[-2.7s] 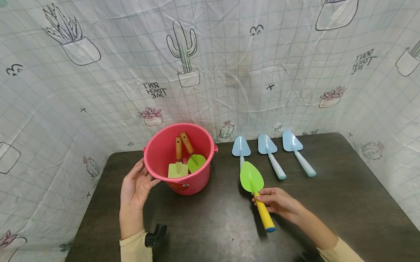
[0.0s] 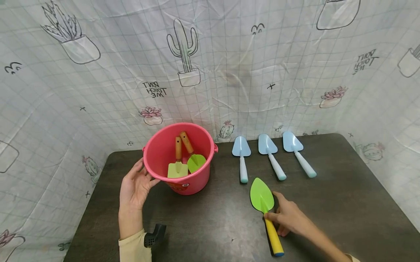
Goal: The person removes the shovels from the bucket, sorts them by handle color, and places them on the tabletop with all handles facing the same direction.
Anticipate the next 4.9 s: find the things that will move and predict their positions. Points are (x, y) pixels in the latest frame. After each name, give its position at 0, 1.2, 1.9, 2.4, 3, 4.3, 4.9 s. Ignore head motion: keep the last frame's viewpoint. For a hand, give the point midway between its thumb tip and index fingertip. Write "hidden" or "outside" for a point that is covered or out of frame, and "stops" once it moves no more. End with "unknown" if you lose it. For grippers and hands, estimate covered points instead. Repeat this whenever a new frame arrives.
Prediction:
right hand: (275, 202) (219, 142) (201, 137) (191, 137) (190, 140) (183, 141) (182, 145)

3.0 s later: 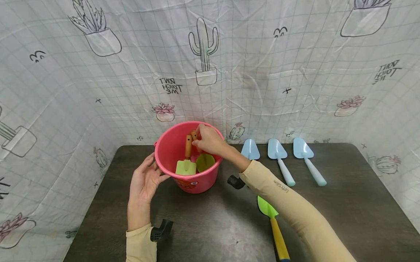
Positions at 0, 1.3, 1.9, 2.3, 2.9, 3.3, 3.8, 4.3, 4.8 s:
pointed green trowel with wooden handle: (201, 154) (200, 157) (200, 156) (203, 155) (208, 158) (209, 160) (203, 159) (207, 148) (221, 139)
right hand: (202, 139) (194, 140) (193, 144) (203, 143) (210, 156) (208, 160) (207, 158) (216, 148) (232, 138)

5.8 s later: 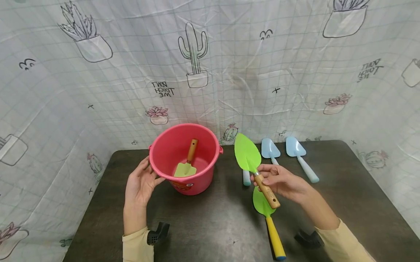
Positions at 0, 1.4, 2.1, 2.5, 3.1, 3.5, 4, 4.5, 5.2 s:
pointed green trowel with wooden handle: (255, 171) (287, 190) (310, 203) (315, 208) (315, 209) (314, 209) (312, 210) (313, 214) (306, 207)
right hand: (266, 176) (289, 195) (309, 206) (316, 210) (316, 210) (315, 208) (318, 205) (317, 208) (316, 193)

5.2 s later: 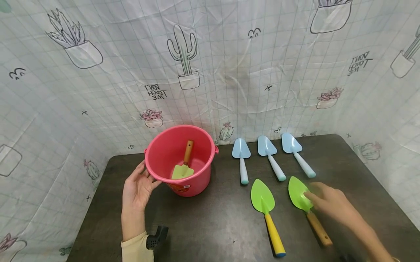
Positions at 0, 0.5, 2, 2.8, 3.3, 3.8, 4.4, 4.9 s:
right hand: (313, 189) (294, 182) (211, 148) (187, 144) (186, 144) (189, 148) (191, 140) (189, 152)

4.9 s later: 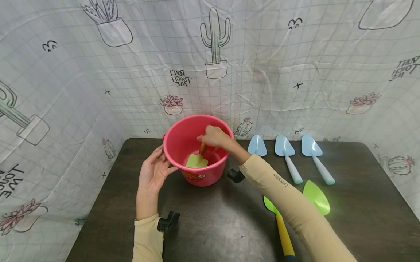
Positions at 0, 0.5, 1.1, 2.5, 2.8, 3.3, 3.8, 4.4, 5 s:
pale green shovel with wooden handle: (199, 154) (200, 155) (200, 155) (202, 159) (201, 161) (202, 162) (198, 154) (201, 135) (211, 121)
right hand: (207, 144) (209, 134) (209, 137) (213, 160) (214, 162) (211, 161) (207, 150) (212, 131) (220, 122)

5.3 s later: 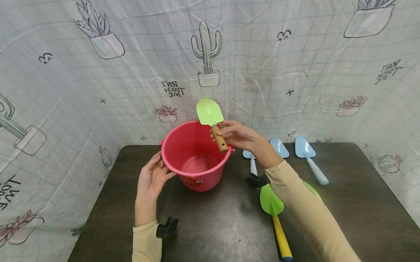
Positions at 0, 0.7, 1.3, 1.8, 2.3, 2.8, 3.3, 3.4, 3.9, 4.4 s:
pale green shovel with wooden handle: (213, 126) (238, 120) (257, 128) (267, 139) (273, 144) (285, 149) (294, 153) (296, 154) (305, 159) (324, 169)
right hand: (223, 127) (245, 123) (265, 130) (275, 141) (281, 147) (293, 153) (301, 157) (302, 159) (313, 165) (331, 175)

